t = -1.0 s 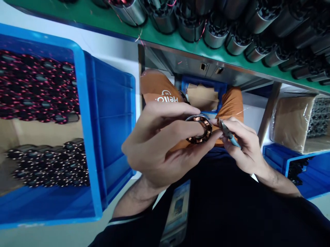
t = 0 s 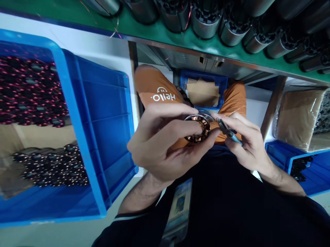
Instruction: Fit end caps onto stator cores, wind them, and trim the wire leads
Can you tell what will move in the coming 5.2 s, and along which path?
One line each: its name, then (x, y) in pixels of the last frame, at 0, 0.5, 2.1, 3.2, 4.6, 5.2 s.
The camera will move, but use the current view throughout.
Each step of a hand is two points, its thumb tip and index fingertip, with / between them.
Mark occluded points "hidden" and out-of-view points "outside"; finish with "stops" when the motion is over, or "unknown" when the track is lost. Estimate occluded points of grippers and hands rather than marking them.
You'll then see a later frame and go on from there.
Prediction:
blue-handled wire cutters: (228, 131) (231, 126) (214, 127) (214, 140) (222, 136) (228, 132)
copper-wound stator: (197, 128) (196, 113) (49, 141) hidden hidden hidden
copper-wound stator: outside outside outside outside (177, 137) (180, 133)
left hand: (216, 125)/(204, 130) (199, 122)/(197, 118) (60, 136)/(56, 137) outside (210, 136)/(185, 137) (210, 128)/(189, 132)
right hand: (225, 140)/(208, 118) (225, 134)/(217, 108) (212, 141)/(205, 118) (215, 150)/(204, 131) (221, 148)/(201, 125) (221, 142)/(209, 123)

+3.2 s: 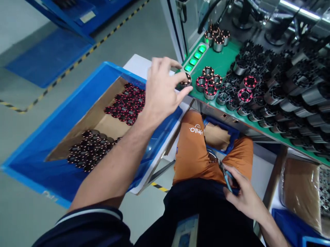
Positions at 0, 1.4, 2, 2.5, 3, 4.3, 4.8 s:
blue-handled wire cutters: (226, 176) (239, 167) (243, 165) (241, 165) (241, 168) (241, 162) (243, 152)
copper-wound stator: (184, 80) (218, 155) (219, 154) (221, 157) (222, 159) (231, 147) (220, 140)
left hand: (195, 88)/(180, 81) (235, 161)/(221, 157) (234, 157)/(224, 154) (234, 159)/(226, 159) (257, 163)/(247, 150) (239, 150)/(232, 151) (227, 140)/(221, 143)
right hand: (225, 187)/(220, 164) (235, 179)/(229, 153) (236, 173)/(232, 155) (234, 175)/(232, 152) (236, 176)/(231, 154) (230, 164)/(237, 144) (232, 164)/(239, 140)

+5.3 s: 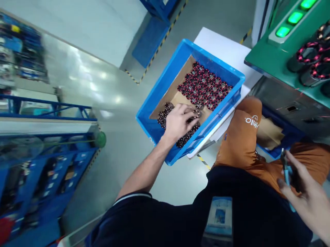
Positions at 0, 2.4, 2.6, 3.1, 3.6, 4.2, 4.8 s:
red-wound stator: (304, 56) (304, 56) (304, 56) (304, 56) (302, 61) (292, 99) (320, 165)

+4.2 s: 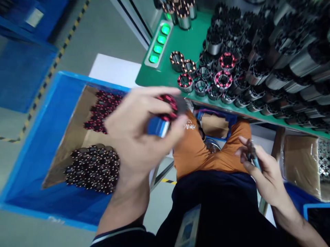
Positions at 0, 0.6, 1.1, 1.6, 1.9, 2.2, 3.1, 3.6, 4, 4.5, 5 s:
blue-handled wire cutters: (253, 155) (238, 153) (236, 156) (234, 147) (234, 144) (236, 145) (221, 141) (214, 151) (230, 152) (229, 149) (226, 150)
red-wound stator: (169, 108) (215, 143) (213, 149) (215, 132) (222, 132) (222, 131) (124, 139) hidden hidden hidden hidden
red-wound stator: (186, 83) (186, 83) (186, 83) (186, 83) (186, 83) (186, 83) (186, 83) (184, 79) (181, 98) (208, 142) (203, 144)
left hand: (184, 116)/(176, 113) (228, 149)/(219, 147) (228, 153)/(217, 153) (220, 134)/(213, 137) (230, 133)/(223, 138) (226, 132)/(223, 135) (130, 139)/(126, 141) (189, 94)/(184, 83) (193, 106)/(188, 105) (221, 151)/(213, 146) (220, 151)/(206, 147)
right hand: (242, 159)/(237, 139) (235, 163)/(225, 138) (233, 163)/(220, 142) (231, 150)/(227, 129) (229, 147)/(230, 124) (228, 146)/(227, 124) (219, 148)/(215, 131) (216, 157)/(206, 140) (225, 157)/(219, 138) (225, 159)/(218, 135) (223, 158)/(213, 137)

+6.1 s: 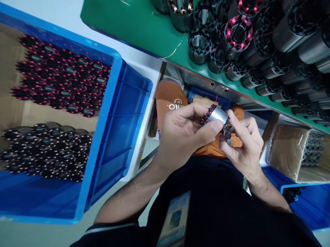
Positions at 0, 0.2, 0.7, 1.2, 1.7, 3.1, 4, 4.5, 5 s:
blue-handled wire cutters: (227, 133) (227, 134) (228, 128) (217, 126) (210, 134) (231, 143) (228, 137) (233, 130) (225, 132)
red-wound stator: (216, 117) (214, 115) (159, 108) (93, 125) hidden hidden hidden hidden hidden
red-wound stator: (238, 35) (238, 35) (238, 35) (238, 35) (238, 35) (206, 135) (215, 122) (149, 100) (97, 127)
left hand: (235, 120)/(218, 125) (231, 119)/(216, 121) (168, 108)/(169, 114) (104, 126)/(107, 126) (98, 73)/(91, 59) (224, 135)/(209, 138) (227, 127)/(218, 129) (158, 110)/(160, 109) (105, 135)/(108, 132)
right hand: (217, 138)/(221, 113) (216, 138)/(220, 114) (219, 134)/(219, 112) (212, 136)/(212, 118) (208, 140)/(202, 123) (222, 151)/(217, 123) (222, 140)/(223, 116) (228, 137)/(225, 115) (221, 139)/(221, 125)

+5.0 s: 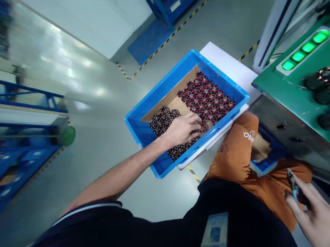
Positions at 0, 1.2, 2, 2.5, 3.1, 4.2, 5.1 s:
blue-handled wire cutters: (294, 188) (294, 203) outside (319, 202) (326, 206) (283, 186) (297, 200)
copper-wound stator: (319, 78) outside outside outside outside (160, 113) hidden
copper-wound stator: (325, 95) (325, 95) (325, 95) (325, 95) (325, 95) (325, 95) outside
left hand: (200, 132)/(200, 131) outside outside/(329, 215) outside/(314, 187) outside/(321, 188) (180, 105)/(166, 109) outside
right hand: (286, 192)/(288, 176) (288, 206)/(286, 183) (315, 221)/outside (305, 203)/(311, 177) (308, 199)/(324, 178) (279, 195)/(279, 173) (290, 203)/(291, 179)

